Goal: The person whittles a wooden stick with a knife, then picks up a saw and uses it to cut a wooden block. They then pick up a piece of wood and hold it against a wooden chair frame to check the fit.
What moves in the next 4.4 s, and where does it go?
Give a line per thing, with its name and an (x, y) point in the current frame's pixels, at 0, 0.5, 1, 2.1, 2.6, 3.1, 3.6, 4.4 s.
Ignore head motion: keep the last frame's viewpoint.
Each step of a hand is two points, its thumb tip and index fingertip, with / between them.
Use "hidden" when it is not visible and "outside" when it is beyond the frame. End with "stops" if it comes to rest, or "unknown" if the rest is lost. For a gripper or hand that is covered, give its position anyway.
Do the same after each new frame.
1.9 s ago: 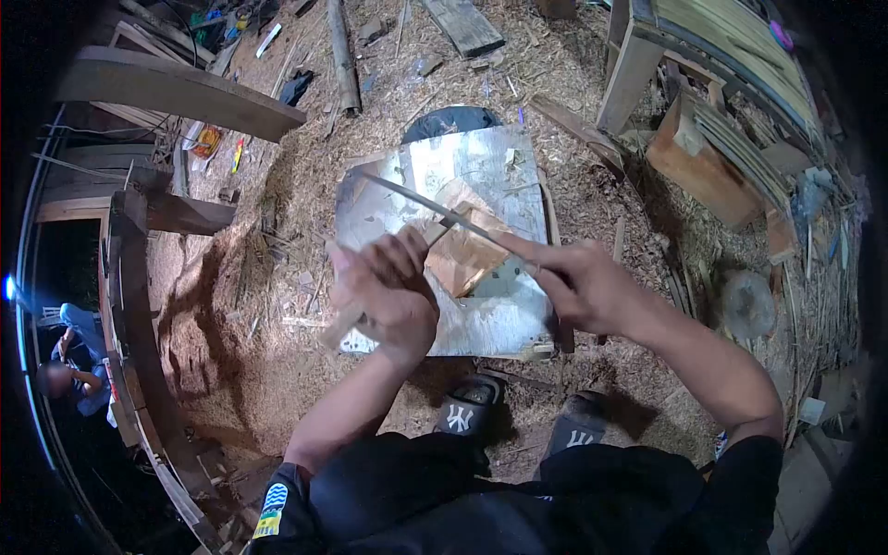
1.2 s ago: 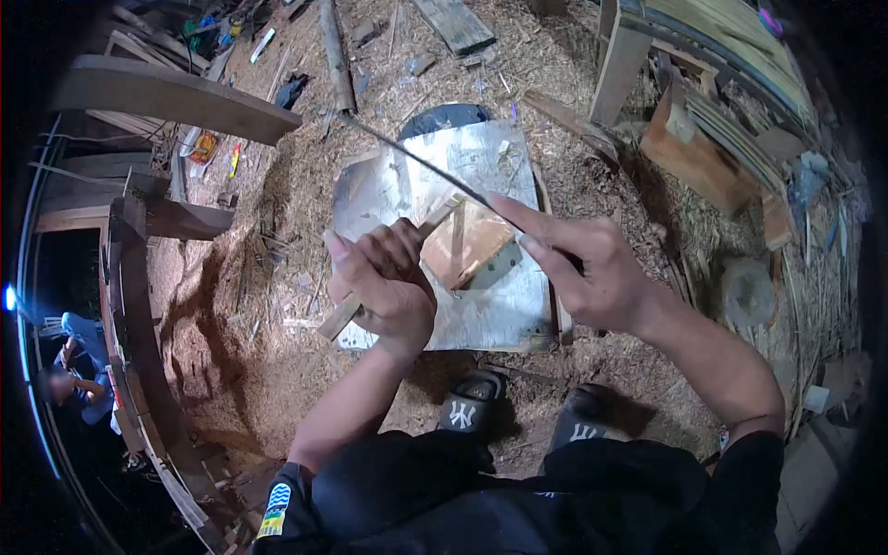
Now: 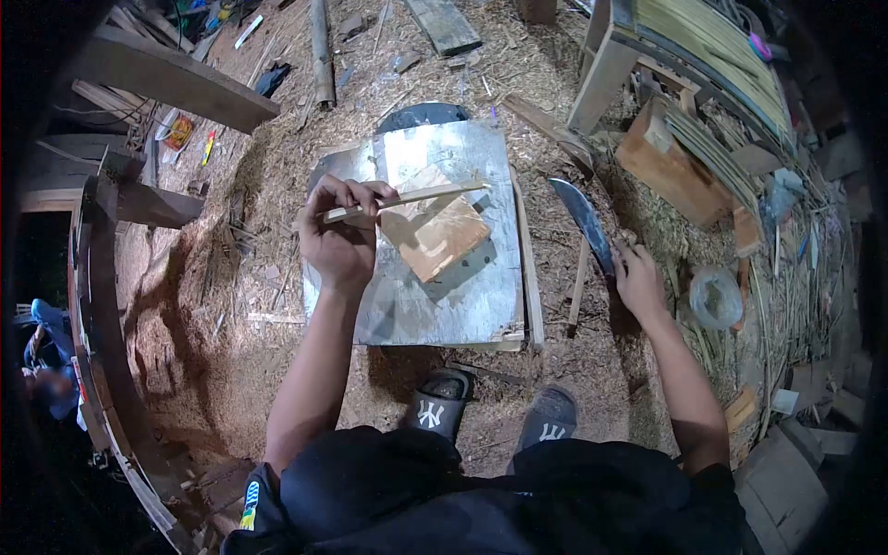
curved knife with black handle: (591, 230) (549, 172) (549, 172) (595, 229) (601, 254) (641, 252) (720, 165) (63, 376)
thin pale wooden stick: (405, 198) (392, 204) (407, 206) (438, 183) (459, 176) (452, 192) stops
left hand: (307, 190)/(345, 200) (319, 182)/(345, 191) (352, 213)/(344, 207) (392, 188)/(396, 158) (459, 182)/(468, 150) (465, 182)/(466, 148) (330, 27)/(366, 102) (67, 425)/(77, 429)
right hand: (619, 257)/(620, 237) (483, 192)/(476, 178) (489, 179)/(481, 166) (622, 267)/(627, 253) (620, 293)/(631, 275) (683, 309)/(692, 282) (848, 281)/(848, 181) unknown

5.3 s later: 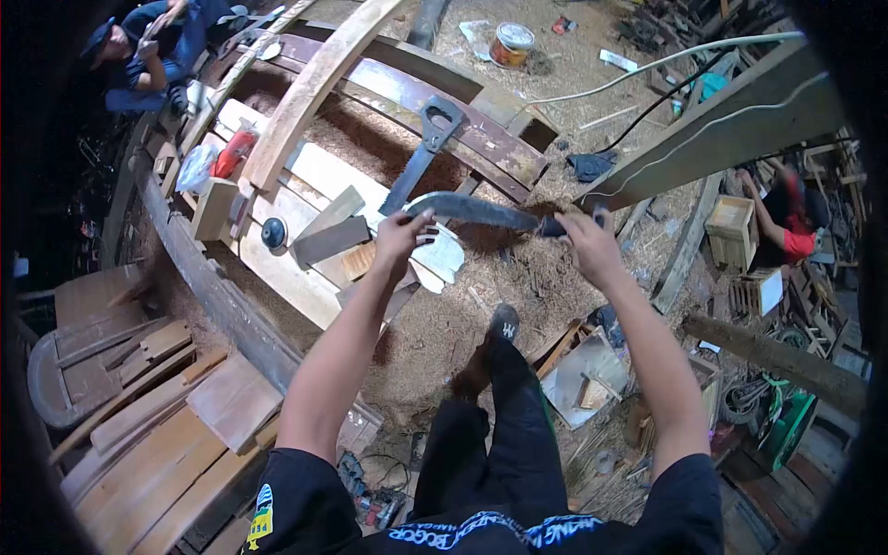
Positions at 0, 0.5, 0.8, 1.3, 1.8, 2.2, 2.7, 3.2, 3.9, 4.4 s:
curved knife with black handle: (506, 218) (477, 118) (448, 97) (435, 96) stops
dark hand saw: (422, 155) (422, 155) (422, 155) (422, 155) (422, 155) (422, 155) (422, 155) (422, 155) (422, 155) (428, 181)
left hand: (431, 204)/(429, 213) (413, 107)/(409, 118) (387, 94)/(382, 103) (378, 100)/(375, 109) (375, 112)/(375, 119) (372, 113)/(374, 120) (371, 113)/(376, 119) (367, 114)/(373, 121) (369, 157)/(366, 157) (393, 219)/(382, 201)
right hand: (566, 234)/(560, 211) (527, 130)/(523, 114) (495, 101)/(485, 89) (482, 95)/(468, 83) (480, 94)/(468, 85) (475, 96)/(465, 84) (475, 95)/(467, 83) (478, 97)/(469, 81) (446, 116)/(449, 101) (460, 142)/(470, 133)

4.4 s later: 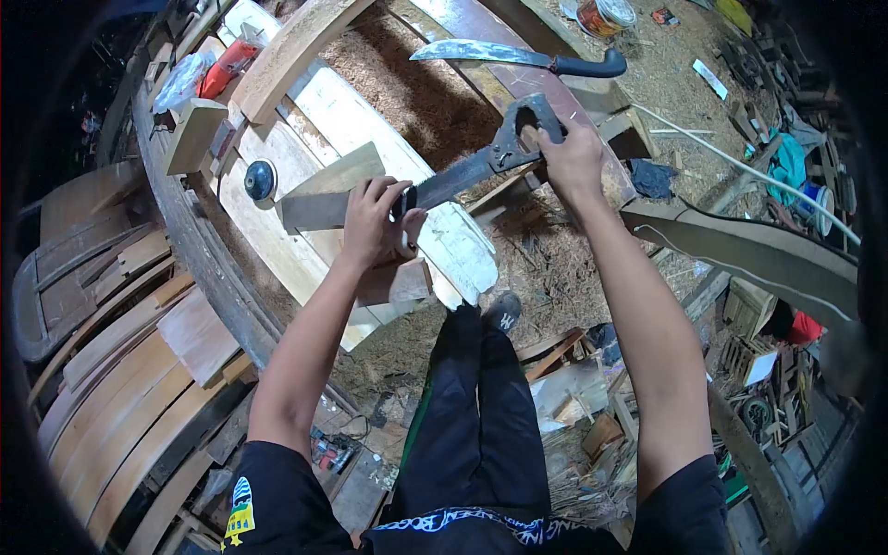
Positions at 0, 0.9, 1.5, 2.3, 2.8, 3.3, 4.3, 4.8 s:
dark hand saw: (479, 165) (682, 401) outside outside outside outside (526, 541) (537, 500)
left hand: (420, 208)/(410, 181) (629, 425)/(663, 420) outside outside outside outside (552, 531)/(550, 534) (556, 488)/(556, 491)
right hand: (541, 131)/(556, 121) (719, 448)/(732, 428) outside outside outside outside (502, 540)/(504, 540) (516, 499)/(519, 503)

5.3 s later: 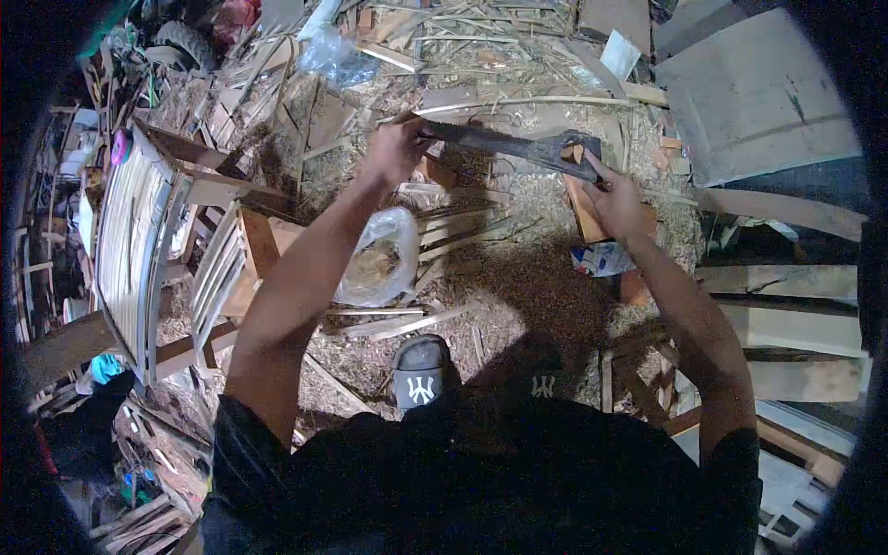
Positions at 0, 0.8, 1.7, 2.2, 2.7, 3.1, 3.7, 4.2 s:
reddish-brown piece of wood: (436, 171) (430, 168) (489, 156) (512, 85) (524, 87) (514, 141) (303, 225) (288, 244)
left hand: (431, 142)/(432, 130) (407, 156)/(417, 138) (437, 168)/(437, 136) (435, 92)/(409, 43) (391, 68)/(380, 41) (409, 157)/(411, 135) (314, 307)/(297, 294) (311, 316)/(293, 309)
right hand: (580, 179)/(582, 146) (598, 170)/(594, 144) (547, 140)/(535, 144) (632, 112)/(624, 83) (642, 111)/(636, 81) (622, 111)/(614, 91) (305, 158)/(306, 141) (276, 195)/(278, 178)

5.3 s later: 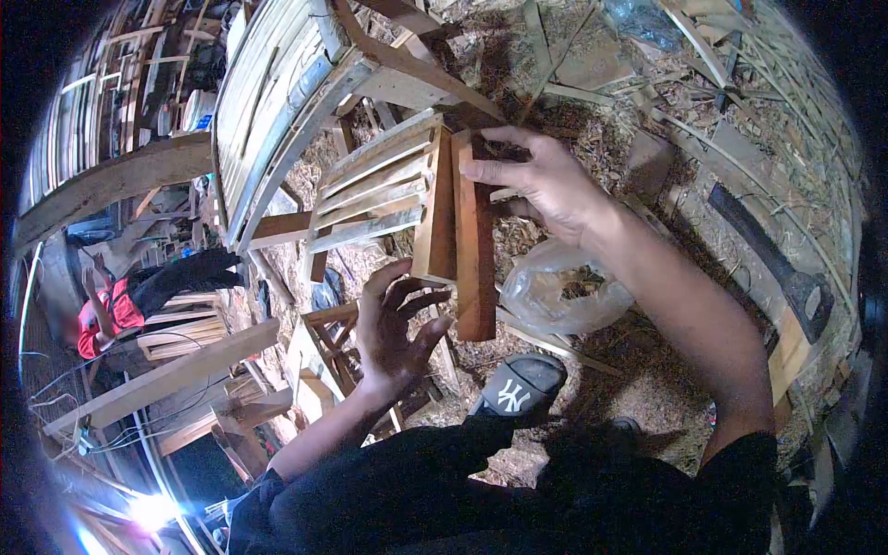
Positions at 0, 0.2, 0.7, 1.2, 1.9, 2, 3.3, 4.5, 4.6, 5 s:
left hand: (452, 318)/(407, 261) (449, 316)/(406, 260) (464, 355)/(402, 260) (476, 346)/(410, 261) (479, 342)/(413, 271) (478, 344)/(414, 274) (437, 355)/(405, 284) stops
right hand: (465, 164)/(478, 140) (461, 163)/(476, 138) (456, 159)/(473, 136) (458, 159)/(473, 138) (457, 158)/(466, 139) (457, 158)/(467, 138) (437, 233)/(456, 184) (445, 223)/(459, 181) (445, 224)/(455, 181) (453, 219)/(461, 176)

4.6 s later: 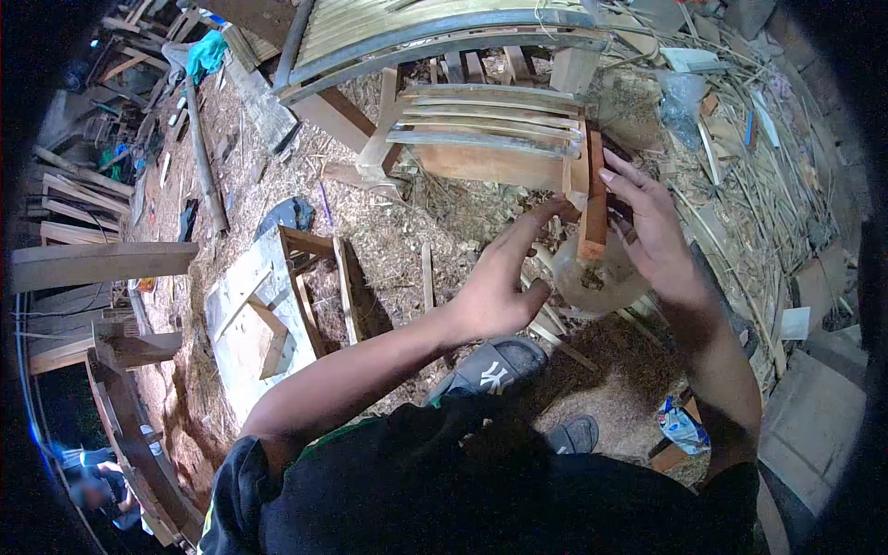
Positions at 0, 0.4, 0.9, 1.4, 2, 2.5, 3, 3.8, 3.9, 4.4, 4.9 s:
left hand: (541, 275)/(558, 195) (539, 279)/(558, 197) (537, 279)/(559, 198) (540, 277)/(558, 199) (541, 276)/(557, 198) (537, 280)/(558, 199) (540, 279)/(559, 199) (492, 265)/(519, 210) (473, 259)/(498, 214) (443, 240)/(460, 218) (456, 249)/(474, 230)
right hand: (607, 169)/(599, 149) (607, 169)/(598, 150) (607, 168)/(598, 151) (605, 172)/(594, 154) (600, 197)/(595, 155) (599, 199)/(598, 154) (600, 198)/(598, 160) (587, 182)/(578, 166) (584, 178)/(576, 164) (604, 175)/(590, 162) (603, 185)/(594, 163)

